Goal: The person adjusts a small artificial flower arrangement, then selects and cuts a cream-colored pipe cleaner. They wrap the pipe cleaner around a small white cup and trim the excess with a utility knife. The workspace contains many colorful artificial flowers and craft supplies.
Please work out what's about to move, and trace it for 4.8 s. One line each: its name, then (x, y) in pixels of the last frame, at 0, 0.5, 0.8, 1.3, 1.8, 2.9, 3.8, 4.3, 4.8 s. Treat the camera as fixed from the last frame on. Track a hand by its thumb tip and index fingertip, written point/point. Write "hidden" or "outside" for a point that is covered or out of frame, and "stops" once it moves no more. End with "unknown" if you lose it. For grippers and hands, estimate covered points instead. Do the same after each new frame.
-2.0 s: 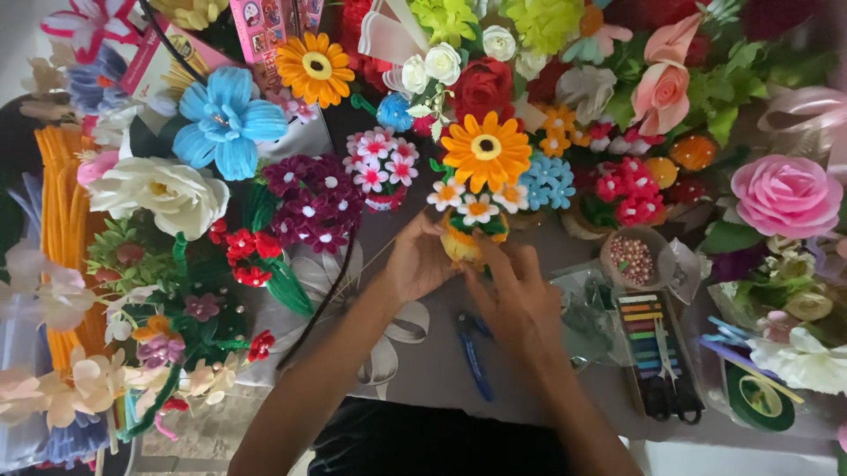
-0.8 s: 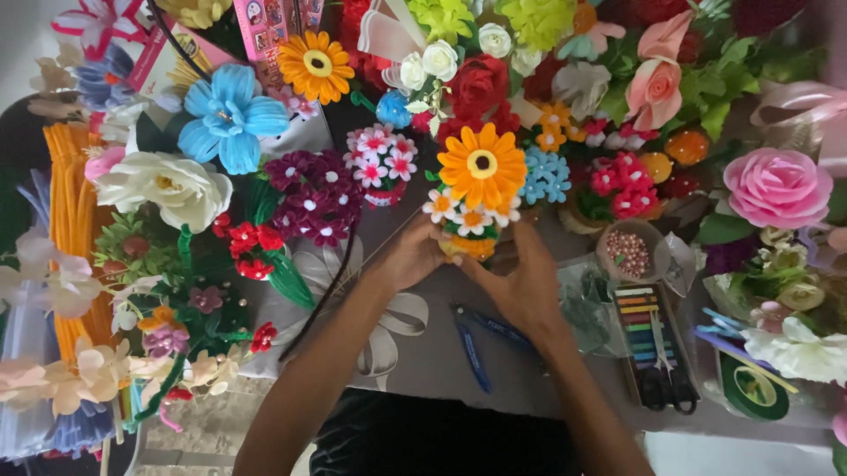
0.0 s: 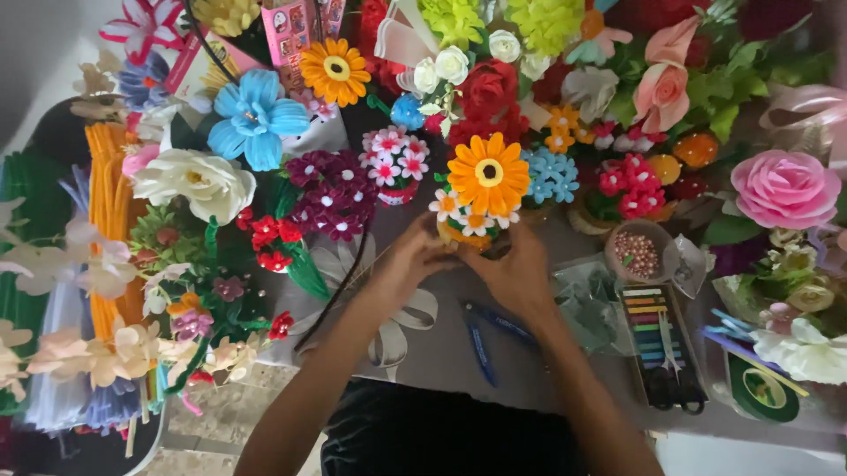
orange daisy arrangement in yellow pot: (480, 194) (452, 203) (449, 200) (449, 191) stops
clear plastic bag of green material: (592, 307) (592, 307) (592, 307) (592, 307) (592, 307) (719, 412) (833, 434) outside outside
left hand: (439, 237)/(444, 210) (419, 314)/(406, 270) (422, 318)/(411, 280) (431, 317)/(419, 284) (523, 325)/(517, 295) (698, 431)/(694, 449) (500, 352)/(497, 330) (477, 326)/(501, 298) (471, 335)/(491, 323)
right hand: (460, 248)/(488, 211) (439, 247)/(464, 212) (437, 245)/(464, 207) (458, 250)/(485, 215) (627, 320)/(634, 315) outside unknown

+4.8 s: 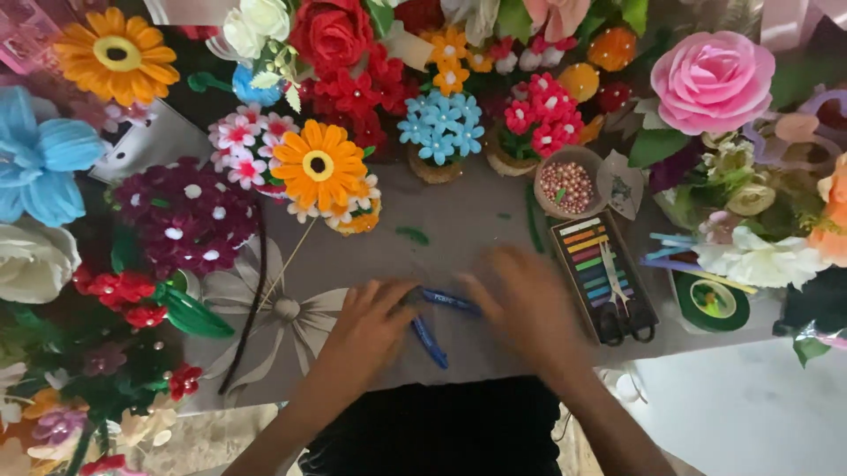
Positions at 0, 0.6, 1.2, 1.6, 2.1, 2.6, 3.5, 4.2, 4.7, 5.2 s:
blue-handled wire cutters: (429, 312) (429, 310) (389, 289) (393, 285) (384, 287) stops
black-handled scissors: (619, 296) (619, 296) (617, 296) (616, 295) (601, 319) (498, 306) stops
box of colored chalk pastels: (601, 276) (601, 276) (601, 276) (601, 276) (601, 276) (601, 276) (667, 400) (594, 469) outside outside
small green pipe cleaner scrap: (413, 235) (509, 242) (559, 191) stops
left hand: (403, 329)/(422, 311) (413, 335)/(426, 318) (380, 321)/(392, 295) (399, 324)/(404, 292) (503, 372)/(504, 353) (496, 387)/(497, 376) (540, 424)/(541, 414) (544, 440)/(545, 429) (530, 429)/(531, 419) (528, 421)/(531, 408)
right hand: (471, 285)/(488, 259) (520, 261)/(518, 245) (600, 225)/(618, 223) (608, 335)/(636, 319) (594, 348)/(621, 347) (576, 335)/(637, 305) (628, 462)/(704, 421) outside outside (601, 390)/(626, 417)

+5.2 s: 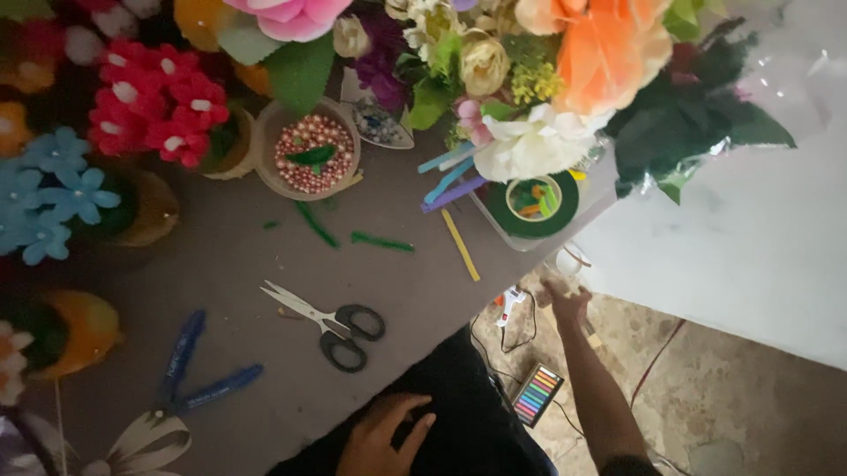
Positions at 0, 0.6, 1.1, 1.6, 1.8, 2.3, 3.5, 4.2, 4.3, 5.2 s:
white paper cup with blue print: (569, 260) (571, 268) (566, 316) (438, 470) (368, 405) (191, 390) (213, 353) (213, 353) (213, 353) (204, 366)
white paper cup with blue print: hidden hidden hidden (425, 422) (303, 475) outside (431, 455) hidden hidden hidden
left hand: (428, 415)/(429, 399) (431, 398)/(429, 388) (443, 422)/(443, 402) outside/(401, 381) outside/(294, 418) outside outside/(411, 454) (420, 445)/(434, 424) (398, 458)/(420, 426) (231, 388)/(154, 353)
right hand: (543, 281)/(578, 288) (562, 261)/(580, 272) (547, 314)/(573, 309) (472, 436)/(470, 358) (407, 414)/(406, 355) (236, 399)/(245, 316) (438, 446)/(427, 410) (539, 290)/(542, 285) (537, 294)/(538, 286) (428, 379)/(446, 375)

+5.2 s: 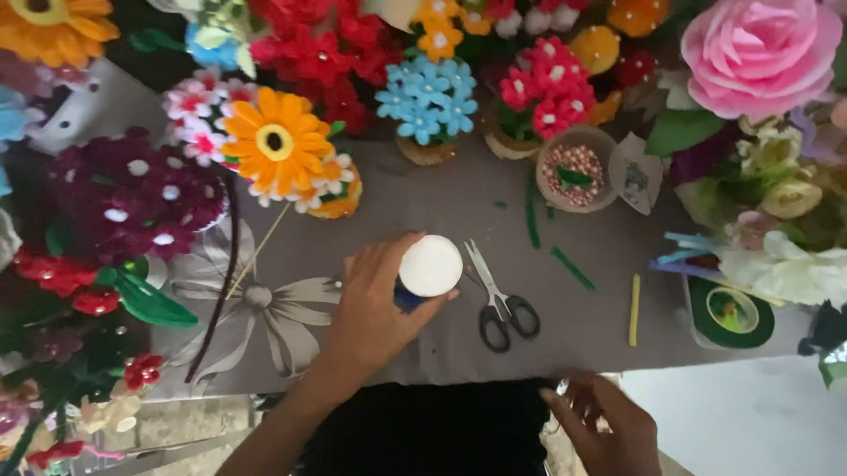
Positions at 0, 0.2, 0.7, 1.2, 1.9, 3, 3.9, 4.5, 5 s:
blue-handled wire cutters: (406, 297) (406, 297) (406, 297) (406, 297) (429, 237) (413, 252) stops
black-handled scissors: (498, 300) (498, 300) (521, 270) (492, 247) stops
white paper cup with blue print: (429, 268) (356, 276) (282, 312) (267, 315) (278, 300) (283, 294) stops
left hand: (445, 296)/(418, 237) (385, 301)/(339, 246) (309, 328)/(250, 289) (284, 339)/(223, 298) (292, 328)/(243, 281) outside outside outside outside
right hand: (548, 393)/(565, 399) (510, 353)/(536, 311) (514, 308)/(537, 278) (387, 316)/(386, 249) (425, 268)/(464, 218) outside/(241, 443) outside outside outside

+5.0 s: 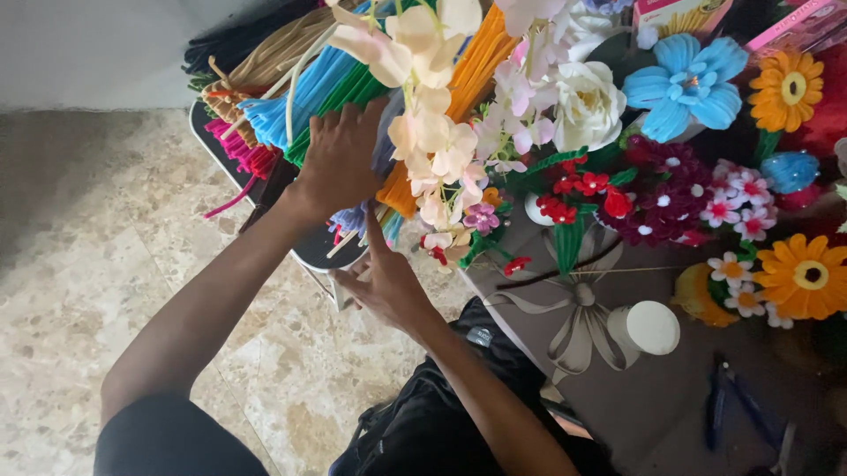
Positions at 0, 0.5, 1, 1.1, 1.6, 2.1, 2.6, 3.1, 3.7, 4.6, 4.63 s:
bundle of pale lavender pipe cleaners: (388, 135) (381, 135) (373, 142) (364, 153) (364, 153) (364, 153) (364, 153) (364, 153) (358, 148) (357, 162) (353, 165)
left hand: (376, 187)/(380, 101) (379, 183)/(379, 105) (377, 181)/(367, 117) (359, 172)/(342, 126) (253, 193)/(227, 168) (257, 180)/(243, 168) (318, 198)/(305, 184) (363, 223)/(309, 174) (330, 208)/(307, 164) (347, 216)/(307, 170) (348, 215)/(306, 172)
right hand: (338, 273)/(370, 208) (342, 285)/(368, 221) (345, 287)/(367, 224) (348, 286)/(368, 225) (343, 290)/(363, 227) (341, 292)/(362, 226) (337, 294)/(358, 231) (331, 293)/(351, 230) (321, 288)/(342, 219) stops

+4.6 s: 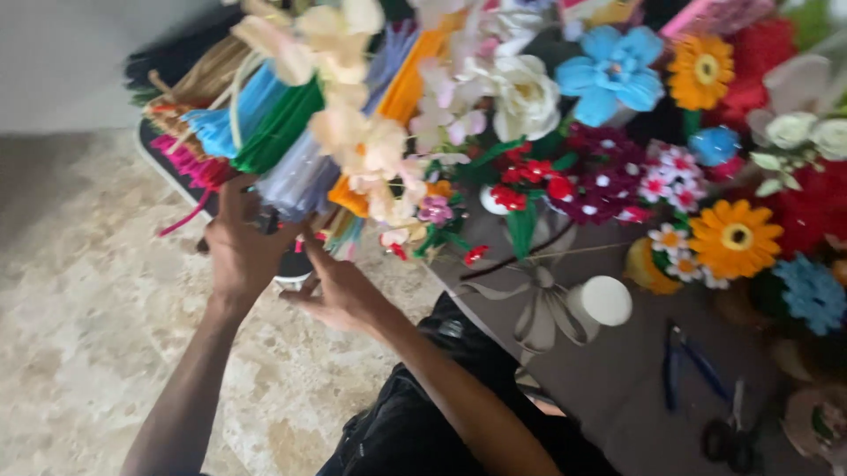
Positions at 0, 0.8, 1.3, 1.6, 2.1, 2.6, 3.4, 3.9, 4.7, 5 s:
white paper cup with blue print: (602, 300) (602, 300) (599, 329) (593, 324) (592, 331) (594, 317) (592, 321) (592, 316) (607, 324) (606, 312)
bundle of pale lavender pipe cleaners: (304, 169) (363, 173) stops
left hand: (306, 220)/(259, 180) (293, 264)/(269, 238) (586, 344)/(579, 293) (596, 329)/(595, 291) (601, 333)/(598, 292) (604, 314)/(597, 288) (599, 318)/(593, 295) (594, 308)/(586, 300) (619, 333)/(609, 305) (595, 338)/(583, 294)
right hand: (286, 298)/(302, 225) (588, 325)/(660, 293) (581, 347)/(640, 307) (599, 355)/(642, 306) (602, 333)/(612, 307) (609, 323)/(614, 306) (605, 329)/(610, 314) (580, 345)/(625, 300) (599, 343)/(636, 310) (597, 333)/(639, 306)

